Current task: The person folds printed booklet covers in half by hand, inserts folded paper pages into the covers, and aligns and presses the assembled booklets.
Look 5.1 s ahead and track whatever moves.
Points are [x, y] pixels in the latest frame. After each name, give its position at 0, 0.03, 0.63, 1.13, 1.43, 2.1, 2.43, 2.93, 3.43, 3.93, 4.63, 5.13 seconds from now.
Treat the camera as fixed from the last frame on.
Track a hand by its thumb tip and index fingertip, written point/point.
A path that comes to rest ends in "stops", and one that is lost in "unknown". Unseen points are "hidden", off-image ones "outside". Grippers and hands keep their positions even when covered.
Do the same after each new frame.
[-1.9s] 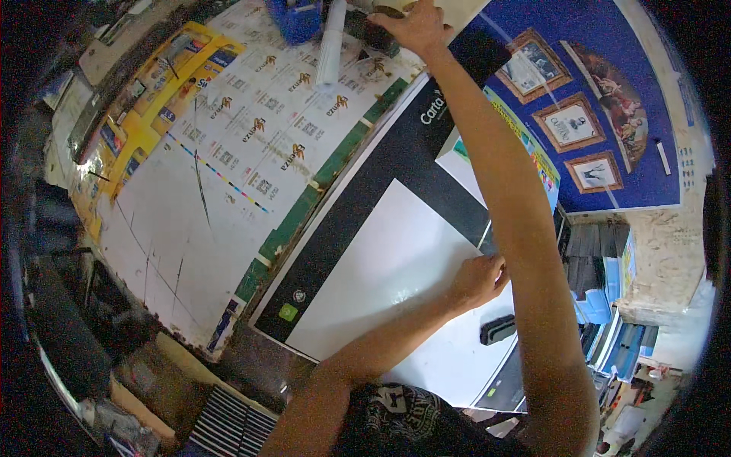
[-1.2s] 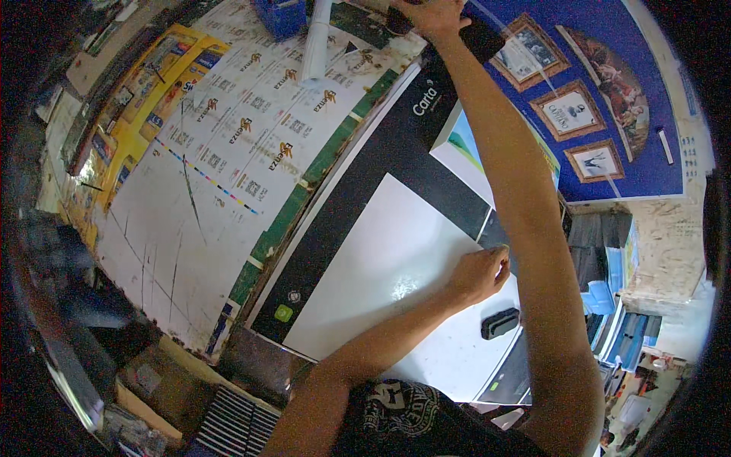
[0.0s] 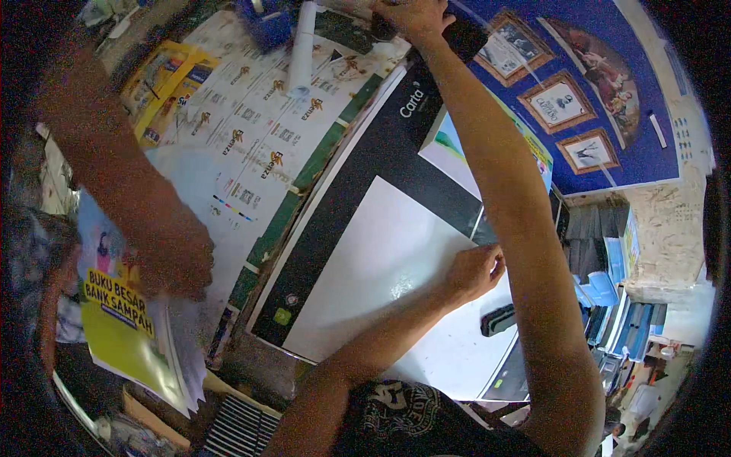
black rectangular case: [498, 320] [498, 320] [498, 320] [498, 320] [498, 320] [498, 320] [498, 320] [522, 290] [577, 309] [578, 337] stops
brown cylinder: hidden hidden hidden [542, 318] [542, 318] [542, 318] [542, 318] [542, 318] [542, 318] [543, 317] [579, 346] [603, 366]
left hand: [504, 266]/[500, 258] [503, 265]/[500, 258] [493, 249]/[488, 248] [483, 378]/[497, 372] [485, 380]/[502, 365] [466, 345]/[463, 343] [497, 325]/[510, 307] [522, 281]/[512, 268] [566, 304]/[579, 277] [532, 328]/[543, 303] [577, 312]/[583, 303] [639, 318]/[642, 309]
right hand: [380, 5]/outside [380, 5]/outside [620, 291]/[621, 273] [512, 373]/[500, 349] [525, 387]/[514, 381] [539, 374]/[547, 380] [532, 371]/[530, 367] [499, 362]/[499, 359] [501, 360]/[498, 358] [503, 363]/[499, 360] [501, 361]/[498, 359] [517, 368]/[507, 364]

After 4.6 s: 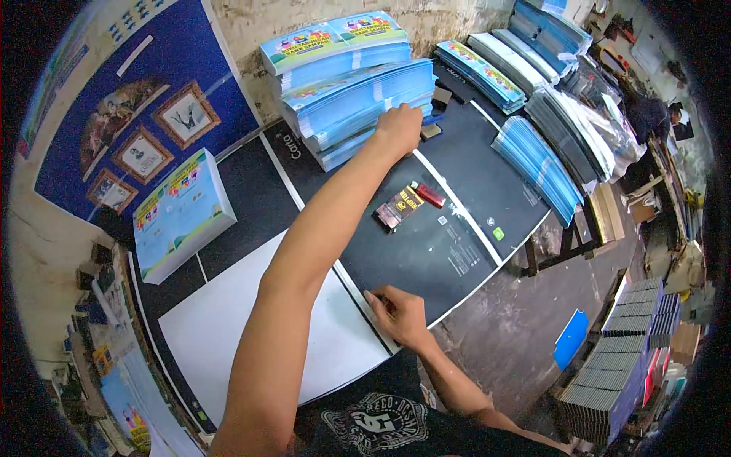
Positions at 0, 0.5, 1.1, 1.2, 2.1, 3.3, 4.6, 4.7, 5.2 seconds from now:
brown cylinder: [373, 175] [408, 139] stops
left hand: [416, 134]/[409, 119] [352, 50]/[353, 37] [86, 407]/[81, 397] [99, 419]/[95, 412] [225, 418]/[224, 413] [256, 386]/[259, 389] [212, 226]/[201, 217] stops
right hand: [370, 298]/[374, 296] [405, 277]/[395, 284] outside outside [364, 297]/[377, 293] [497, 345]/[499, 346] [354, 345]/[355, 334] stops

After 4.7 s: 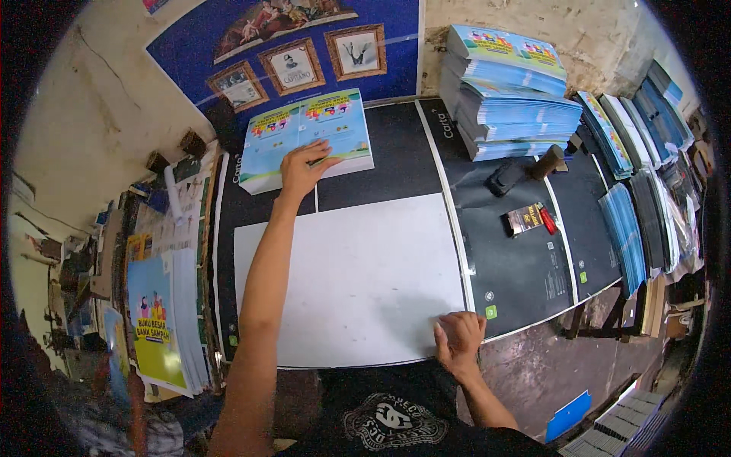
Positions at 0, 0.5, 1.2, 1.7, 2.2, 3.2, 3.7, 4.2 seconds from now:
left hand: [337, 161]/[328, 150] [333, 161]/[326, 149] [333, 160]/[327, 149] [333, 160]/[327, 148] [334, 159]/[328, 149] [323, 144]/[318, 143] [322, 139]/[318, 141] [330, 146]/[323, 146]

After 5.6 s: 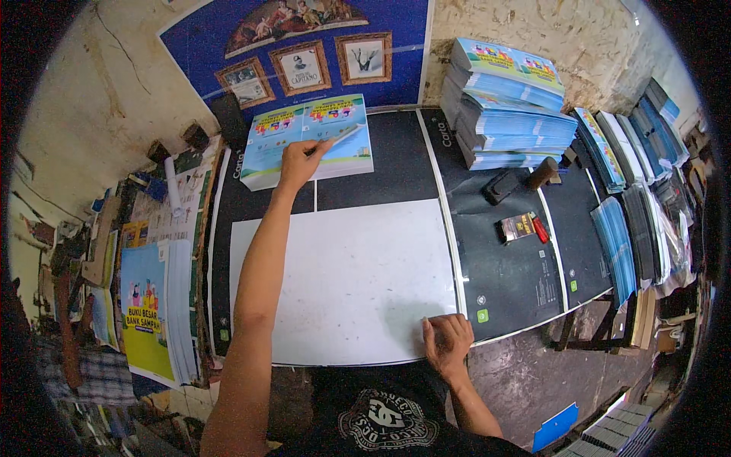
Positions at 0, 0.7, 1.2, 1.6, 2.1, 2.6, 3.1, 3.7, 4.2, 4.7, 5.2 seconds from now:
bunch of printed booklet covers: [305, 133] [307, 130] [306, 130] [307, 131] [304, 134] [346, 298] [391, 312] [395, 292] [392, 298] [385, 318] [388, 331]
left hand: [330, 143]/[324, 145] [331, 141]/[322, 151] [328, 141]/[321, 152] [332, 144]/[328, 144] [301, 129]/[298, 132] [390, 326]/[383, 320] [297, 305]/[284, 270] [316, 298]/[310, 297] [322, 302]/[313, 294] [324, 317]/[321, 310] [334, 370]/[325, 359]
right hand: [428, 323]/[431, 323] [429, 321]/[431, 324] [427, 323]/[431, 324] [430, 322]/[432, 324] [435, 317]/[438, 311] [408, 335]/[413, 315] [497, 335]/[487, 324] [474, 298]/[495, 287] [454, 304]/[460, 297] [446, 321]/[442, 316] [443, 359]/[450, 355]

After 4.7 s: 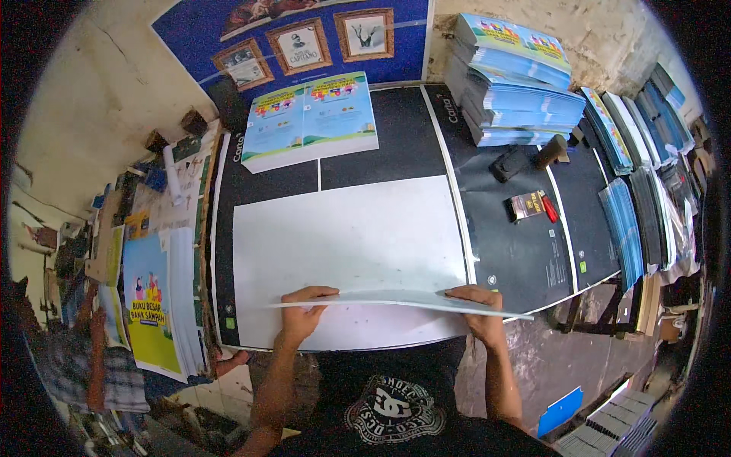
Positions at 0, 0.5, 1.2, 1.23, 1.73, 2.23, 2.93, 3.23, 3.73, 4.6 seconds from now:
bunch of printed booklet covers: [394, 299] [397, 313] [394, 315] [395, 315] [396, 312] [402, 315] [401, 297] stops
left hand: [332, 299]/[328, 292] [343, 354]/[334, 343] [328, 374]/[317, 344] [329, 374]/[318, 344] [312, 365]/[283, 325] [330, 354]/[323, 319] [332, 322]/[324, 300] [334, 315]/[324, 298] [332, 312]/[325, 296] [326, 317]/[317, 301]
right hand: [456, 302]/[452, 296] [454, 341]/[460, 337] [468, 372]/[481, 341] [468, 372]/[481, 341] [485, 360]/[499, 327] [485, 339]/[482, 315] [489, 305]/[476, 287] [483, 302]/[477, 286] [483, 299]/[477, 286] [477, 299]/[477, 277]

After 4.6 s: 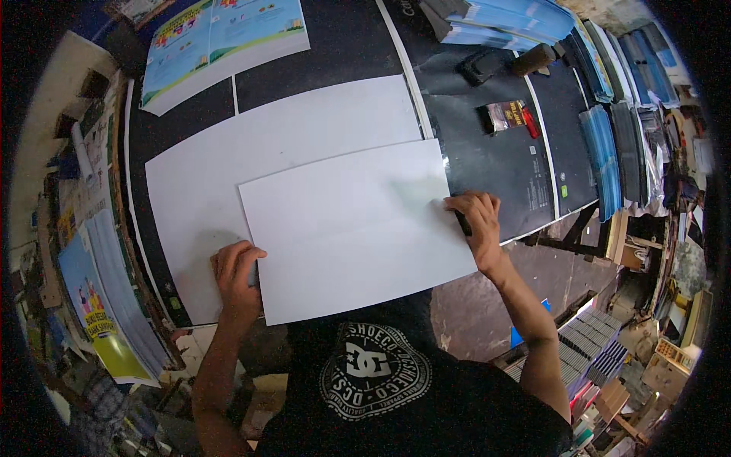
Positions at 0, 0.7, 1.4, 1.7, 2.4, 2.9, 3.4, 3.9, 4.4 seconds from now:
bunch of printed booklet covers: [356, 231] [352, 227] [358, 202] [338, 202] [343, 192] [345, 194] [342, 190] [353, 185] [347, 195]
left hand: [273, 270]/[258, 254] [269, 260]/[259, 255] [283, 239]/[268, 233] [279, 235]/[266, 229] [284, 233]/[270, 237] [284, 233]/[270, 236] [122, 197]/[124, 158] [317, 163]/[306, 138] [327, 172]/[313, 151]
right hand: [449, 226]/[449, 201] [445, 222]/[451, 184] [446, 234]/[521, 156] [301, 259]/[306, 168] [280, 195]/[300, 136] [282, 196]/[304, 143] [287, 185]/[296, 137] [316, 175]/[305, 137] [351, 177]/[367, 136]

